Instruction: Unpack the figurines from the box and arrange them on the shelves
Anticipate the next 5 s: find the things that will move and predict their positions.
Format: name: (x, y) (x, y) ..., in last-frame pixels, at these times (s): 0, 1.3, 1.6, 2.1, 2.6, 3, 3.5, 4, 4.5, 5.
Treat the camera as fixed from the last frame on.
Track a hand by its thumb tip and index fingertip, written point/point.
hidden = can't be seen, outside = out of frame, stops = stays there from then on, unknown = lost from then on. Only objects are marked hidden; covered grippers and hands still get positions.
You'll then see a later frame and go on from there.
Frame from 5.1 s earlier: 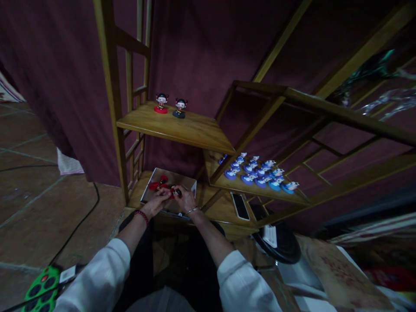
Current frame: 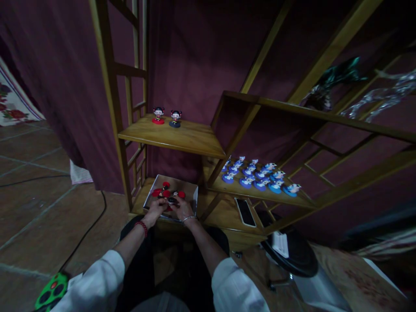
black-haired figurine with red base: (171, 200) (169, 203) (170, 203) (172, 197) (174, 188) (174, 183) (175, 173) (179, 154) (184, 135) (186, 130)
left hand: (169, 206)/(170, 204) (170, 213)/(170, 203) (171, 212)/(171, 203) (171, 208)/(170, 195) (173, 199)/(172, 187) (172, 194)/(171, 181) (172, 184)/(171, 172) (173, 167)/(173, 156) (176, 147)/(174, 143) (175, 139)/(181, 135)
right hand: (172, 207)/(169, 199) (168, 213)/(168, 202) (168, 211)/(168, 200) (170, 208)/(169, 195) (172, 200)/(172, 187) (171, 195)/(171, 180) (172, 186)/(172, 170) (174, 169)/(176, 154) (179, 149)/(182, 137) (183, 140)/(185, 131)

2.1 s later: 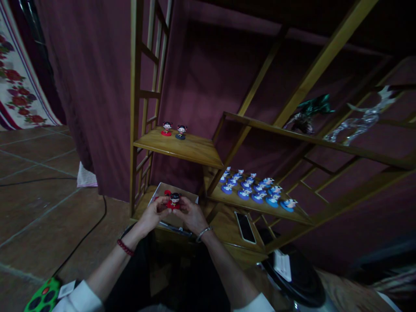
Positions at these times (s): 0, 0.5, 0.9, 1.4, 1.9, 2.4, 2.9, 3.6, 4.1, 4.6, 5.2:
black-haired figurine with red base: (175, 201) (177, 192) (178, 187) (180, 178) (185, 161) (190, 146) (191, 142) (193, 138) (195, 137) stops
left hand: (174, 211)/(173, 200) (176, 202)/(175, 192) (176, 196)/(175, 186) (176, 187)/(176, 177) (179, 172)/(179, 163) (182, 156)/(181, 152) (181, 149)/(186, 147) (191, 151)/(192, 145) (193, 149)/(192, 145) stops
right hand: (172, 211)/(172, 199) (175, 202)/(175, 191) (175, 197)/(175, 184) (177, 188)/(177, 175) (180, 173)/(182, 161) (185, 157)/(188, 148) (188, 151)/(189, 143) (188, 147)/(192, 137) (191, 143)/(196, 136) stops

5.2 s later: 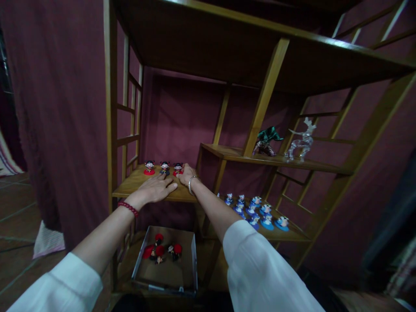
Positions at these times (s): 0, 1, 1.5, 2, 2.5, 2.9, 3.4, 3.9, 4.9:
left hand: (178, 185)/(174, 181) (178, 185)/(174, 181) (178, 185)/(173, 180) (178, 185)/(173, 180) (171, 184)/(166, 182) (169, 185)/(165, 184) (170, 188)/(167, 187) (169, 194)/(170, 193) (169, 209)/(174, 196)

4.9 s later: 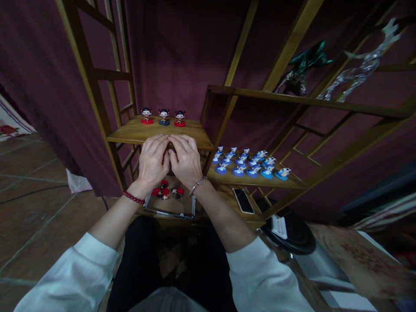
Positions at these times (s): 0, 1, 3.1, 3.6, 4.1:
left hand: (167, 153)/(173, 140) (170, 183)/(176, 176) unknown
right hand: (173, 150)/(165, 138) (173, 179)/(165, 171) (172, 208)/(168, 206) (172, 208)/(168, 204) unknown

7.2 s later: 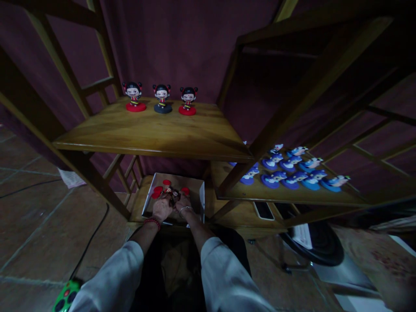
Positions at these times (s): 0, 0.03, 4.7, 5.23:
black-haired figurine with red base: hidden hidden (162, 211) (171, 215)
left hand: (170, 202)/(172, 199) (170, 202)/(172, 199) (159, 208)/(160, 207) (169, 213)/(172, 211)
right hand: (176, 199)/(177, 193) (176, 199)/(177, 193) (179, 213)/(180, 213) (181, 212)/(181, 209)

